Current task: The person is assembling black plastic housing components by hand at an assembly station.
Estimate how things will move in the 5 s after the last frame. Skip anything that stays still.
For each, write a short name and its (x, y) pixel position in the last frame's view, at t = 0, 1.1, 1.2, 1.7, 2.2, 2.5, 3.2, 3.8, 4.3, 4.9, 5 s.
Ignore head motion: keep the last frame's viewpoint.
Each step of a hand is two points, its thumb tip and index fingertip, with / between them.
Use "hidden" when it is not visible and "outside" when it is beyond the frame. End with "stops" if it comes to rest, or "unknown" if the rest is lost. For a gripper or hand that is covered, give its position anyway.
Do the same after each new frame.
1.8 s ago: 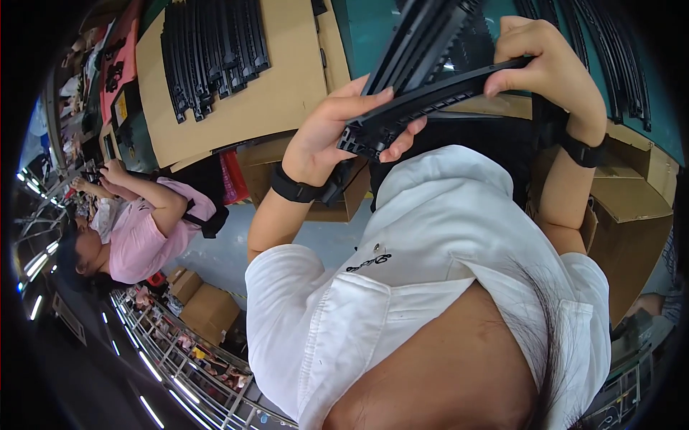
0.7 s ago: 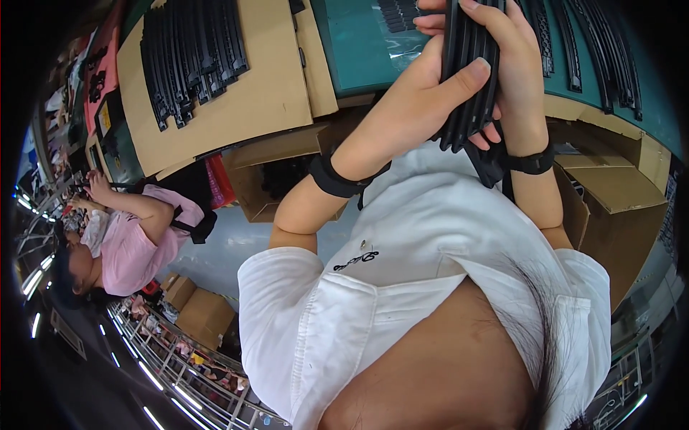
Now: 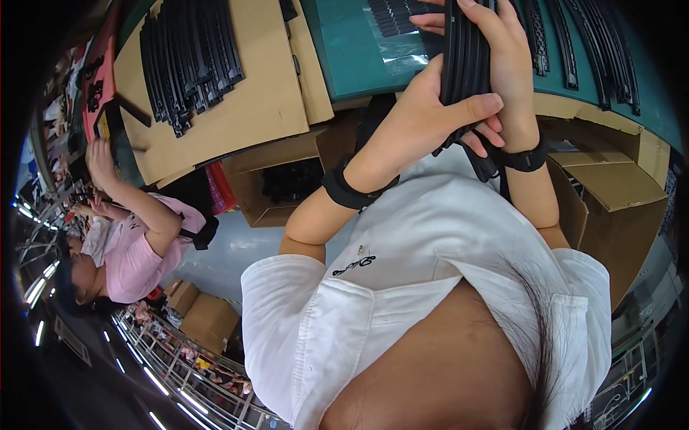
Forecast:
bundle of curved black plastic housings: (468, 59) (503, 53) (495, 56) (495, 75) (507, 85) (512, 83) (513, 89) (522, 90) (515, 77) (515, 83) (513, 84)
left hand: (499, 96)/(480, 80) (420, 77)/(415, 68) (420, 76)/(415, 70) (447, 96)/(441, 82) (463, 100)/(475, 91) (465, 107)/(477, 95) (482, 91)/(466, 42) (475, 90)/(465, 53) (423, 77)/(419, 74) (424, 80)/(421, 78) (434, 83)/(432, 80)
right hand: outside (534, 6)/outside (522, 3)/outside outside outside outside outside outside/(528, 1) stops

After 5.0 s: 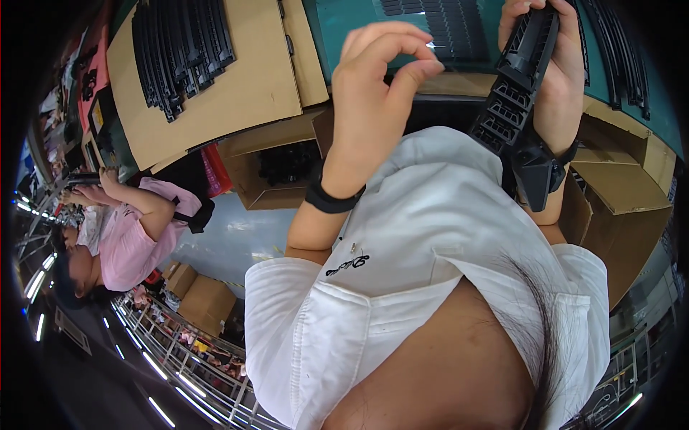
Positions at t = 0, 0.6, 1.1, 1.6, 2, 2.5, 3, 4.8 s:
bundle of curved black plastic housings: (521, 73) (520, 78) (522, 79) (524, 76) (528, 67) (540, 59) (535, 65) (582, 83)
left hand: (436, 67)/(433, 64) (471, 86)/(473, 81) (486, 102)/(496, 99) (487, 79)/(457, 34) (516, 98)/(494, 50) (438, 51)/(447, 41) (441, 55)/(455, 53) (536, 91)/(528, 81)

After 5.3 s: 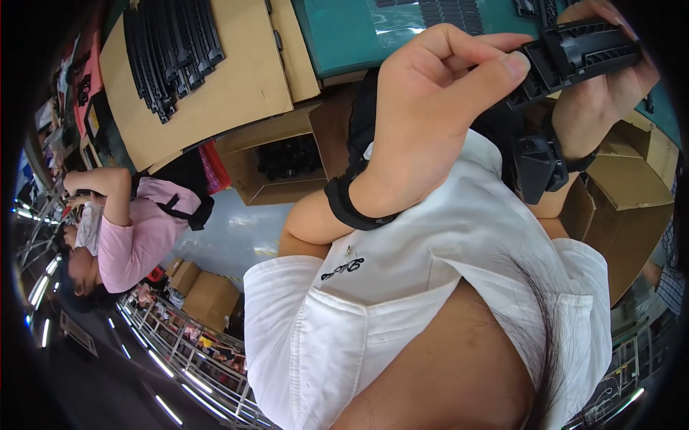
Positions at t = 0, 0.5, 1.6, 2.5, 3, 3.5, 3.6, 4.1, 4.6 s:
bundle of curved black plastic housings: (567, 57) (564, 59) (555, 71) (554, 71) (553, 72) (561, 61) (561, 58) (561, 57) (568, 58)
left hand: (521, 73)/(506, 63) (511, 62)/(482, 23) (475, 37)/(479, 35) (427, 54)/(446, 55) (440, 50)/(443, 49) (473, 60)/(468, 61) (480, 66)/(477, 65) (501, 70)/(486, 63) (508, 75)/(493, 69)

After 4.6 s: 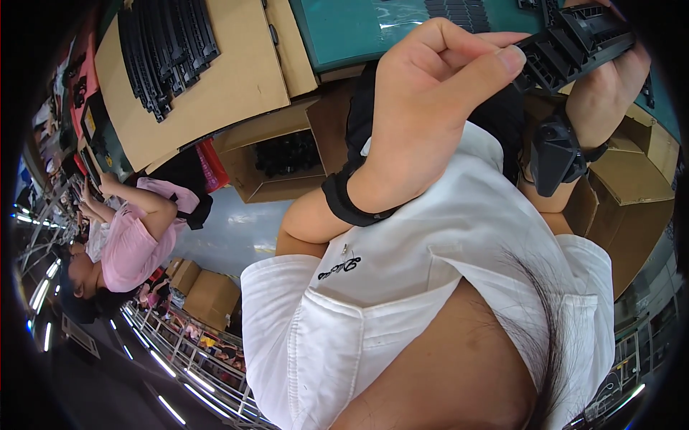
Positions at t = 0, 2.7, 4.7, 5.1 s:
bundle of curved black plastic housings: (571, 48) (571, 51) (597, 66) (595, 67)
left hand: (510, 65)/(495, 59) (434, 33)/(442, 30) (551, 76)/(537, 60) (558, 81)/(530, 46)

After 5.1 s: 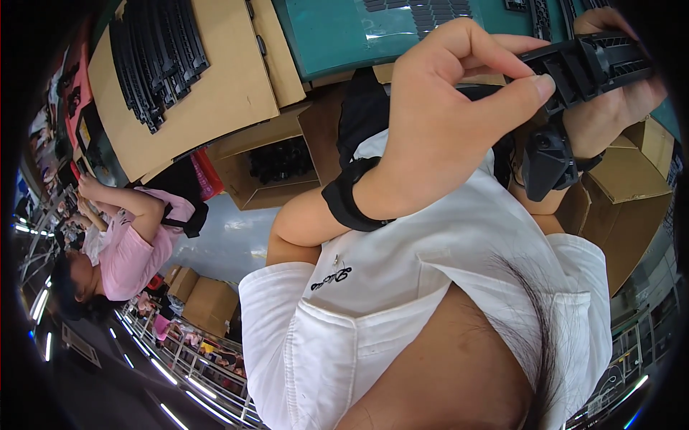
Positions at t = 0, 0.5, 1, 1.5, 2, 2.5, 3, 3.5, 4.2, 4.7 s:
bundle of curved black plastic housings: (584, 69) (585, 80) (581, 65) (612, 89) (605, 91) (599, 89) (598, 88) (599, 96) (588, 71) (527, 8)
left hand: (544, 85)/(515, 50) (534, 92)/(495, 27) (561, 113)/(524, 39) (549, 95)/(521, 34) (525, 90)/(504, 41) (510, 74)/(498, 47) (515, 81)/(503, 66) (510, 75)/(466, 14) (548, 122)/(505, 12) (483, 93)/(481, 66)

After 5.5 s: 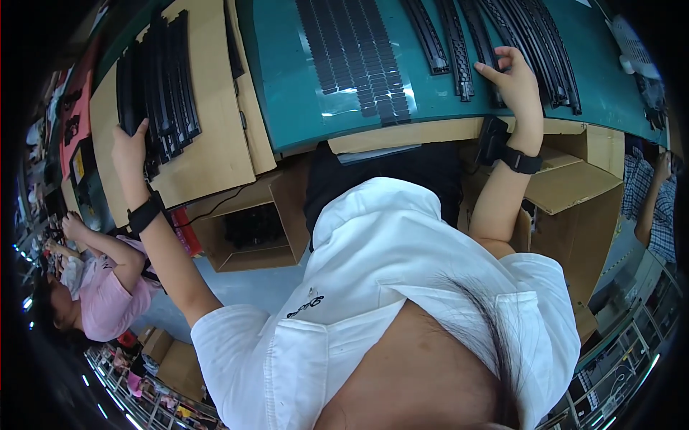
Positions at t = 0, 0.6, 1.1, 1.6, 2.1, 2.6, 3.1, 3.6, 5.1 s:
bundle of curved black plastic housings: (132, 91) (129, 113) stops
long black plastic housing parts: (425, 34) (442, 37) (435, 45) (442, 51) (450, 76) (478, 77) (476, 92) (487, 86) (484, 83)
left hand: (142, 118)/(122, 127) (264, 69)/(239, 59) (375, 119)/(374, 104) (367, 111)/(378, 109) (371, 114)/(380, 109) (374, 112)/(382, 108) (378, 113)/(375, 106) (429, 128)/(418, 107) (432, 114)/(404, 102)
right hand: (472, 64)/(492, 54) (434, 30)/(446, 29) (412, 25)/(434, 20) (425, 24)/(436, 29) (432, 34)/(430, 29) (475, 37)/(470, 23) (471, 29)/(455, 43) (496, 37)/(474, 51) (495, 31)/(479, 44)

